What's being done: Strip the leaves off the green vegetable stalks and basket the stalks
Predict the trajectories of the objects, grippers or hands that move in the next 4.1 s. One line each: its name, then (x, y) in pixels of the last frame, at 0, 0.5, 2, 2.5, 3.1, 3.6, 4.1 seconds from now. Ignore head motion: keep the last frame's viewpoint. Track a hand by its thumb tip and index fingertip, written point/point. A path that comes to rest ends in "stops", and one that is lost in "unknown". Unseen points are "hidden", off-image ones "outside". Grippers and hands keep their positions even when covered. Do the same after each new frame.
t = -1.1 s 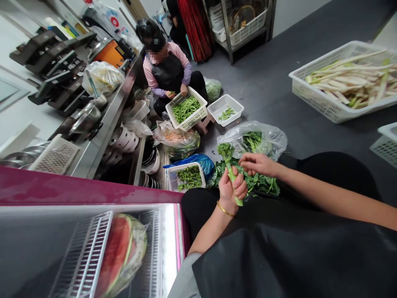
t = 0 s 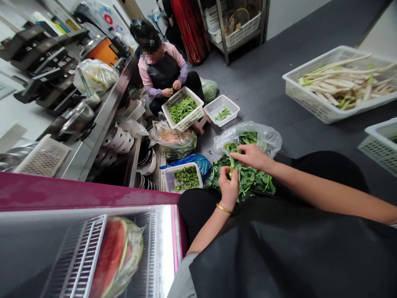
green vegetable stalk: (232, 166) (229, 183) hidden hidden hidden hidden hidden
clear plastic bag of greens: (249, 139) (249, 139) (256, 120) (253, 139) stops
bunch of leafy green stalks: hidden hidden hidden (251, 140) (245, 138) (236, 134) (241, 143)
left hand: (238, 171)/(233, 174) (225, 176)/(228, 178) (244, 113)/(243, 110) (252, 143)/(251, 144) (249, 137)/(249, 139) (239, 134)/(239, 136) (244, 143)/(247, 144)
right hand: (230, 154)/(240, 160) (189, 169)/(186, 161) unknown

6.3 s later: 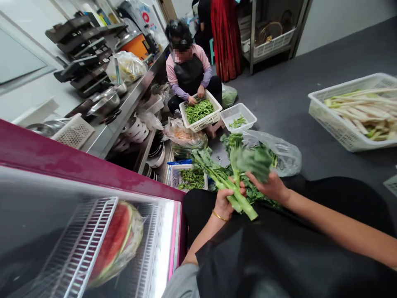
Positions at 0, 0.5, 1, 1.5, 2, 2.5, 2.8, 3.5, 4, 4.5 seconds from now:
bunch of leafy green stalks: (227, 182) (224, 177) (228, 184) (224, 182) (224, 182) (215, 184) (221, 181) (226, 185) (222, 185) (221, 184)
left hand: (232, 189)/(233, 179) (244, 192)/(237, 183) (229, 192)/(234, 185) (223, 188)/(226, 181) (229, 188)/(228, 179) (212, 187)/(218, 182) (223, 186)/(224, 179) (226, 190)/(230, 184) (218, 187)/(226, 183) (218, 188)/(224, 183)
right hand: (243, 176)/(246, 181) (237, 169)/(248, 173) (239, 162)/(237, 162) (235, 169)/(234, 175) (228, 162)/(235, 167) (237, 171)/(236, 169) (233, 182)/(240, 184) (244, 155)/(246, 158) (242, 175)/(243, 171) (242, 172)/(244, 170)

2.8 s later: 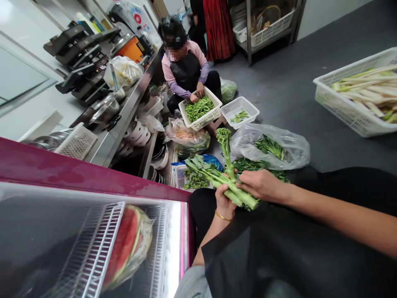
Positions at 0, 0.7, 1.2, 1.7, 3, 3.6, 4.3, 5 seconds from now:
bunch of leafy green stalks: (226, 180) (232, 184) (227, 184) (226, 182) (237, 187) (235, 179) (221, 173) (229, 178)
left hand: (228, 184)/(229, 177) (231, 189)/(235, 182) (223, 187)/(230, 182) (223, 187)/(229, 181) (234, 190)/(241, 185) (222, 186)/(240, 189) (219, 177)/(225, 173) (230, 176)/(235, 174)
right hand: (238, 180)/(245, 181) (248, 151)/(250, 154) (247, 172)/(248, 168) (247, 169)/(248, 167) (248, 164)/(246, 161) (244, 149)/(243, 147) (222, 150)/(226, 149) (198, 161)/(198, 153)

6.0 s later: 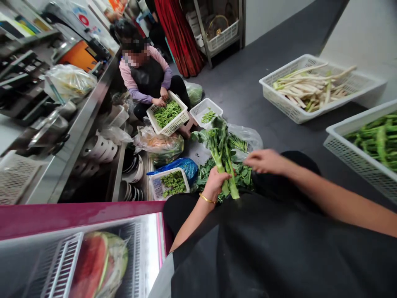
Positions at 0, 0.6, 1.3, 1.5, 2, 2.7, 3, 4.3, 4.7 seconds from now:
bunch of leafy green stalks: (222, 159) (194, 178) (184, 178) (191, 178) (191, 176) (186, 178) (191, 180) stops
left hand: (231, 176)/(229, 168) (201, 180)/(200, 181) (193, 185)/(194, 181) (194, 190)/(201, 183) (201, 185)/(200, 181) (188, 190)/(195, 182) (197, 187)/(196, 179) (189, 186)/(192, 184) (193, 188)/(198, 184)

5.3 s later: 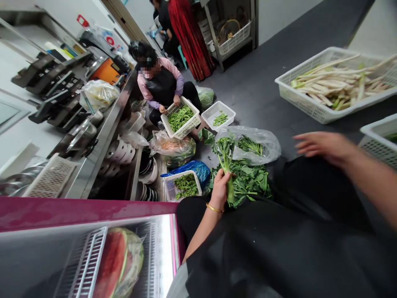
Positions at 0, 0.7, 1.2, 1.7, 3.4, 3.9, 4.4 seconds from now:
bunch of leafy green stalks: (226, 164) (209, 168) (208, 175) (210, 187) (215, 190) (210, 187) (208, 191)
left hand: (231, 172)/(230, 175) (220, 186)/(214, 186) (220, 185)/(217, 180) (209, 186)/(210, 186) (218, 189)/(213, 189) (208, 190)/(210, 187) (204, 177)/(209, 177)
right hand: (260, 150)/(258, 155) (208, 170)/(217, 173) (214, 181)/(224, 183) unknown

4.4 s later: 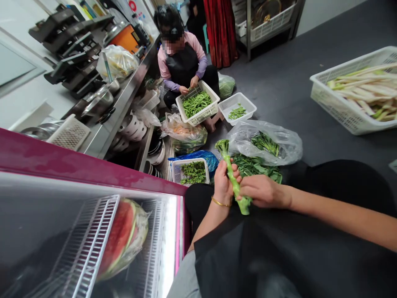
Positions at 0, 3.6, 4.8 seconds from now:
second bunch of leafy green stalks: hidden (257, 140) (217, 162)
left hand: (230, 161)/(233, 163) (261, 140)/(262, 141) (232, 172)/(230, 167)
right hand: (242, 187)/(244, 188) (266, 146)/(270, 147) (241, 168)/(240, 172)

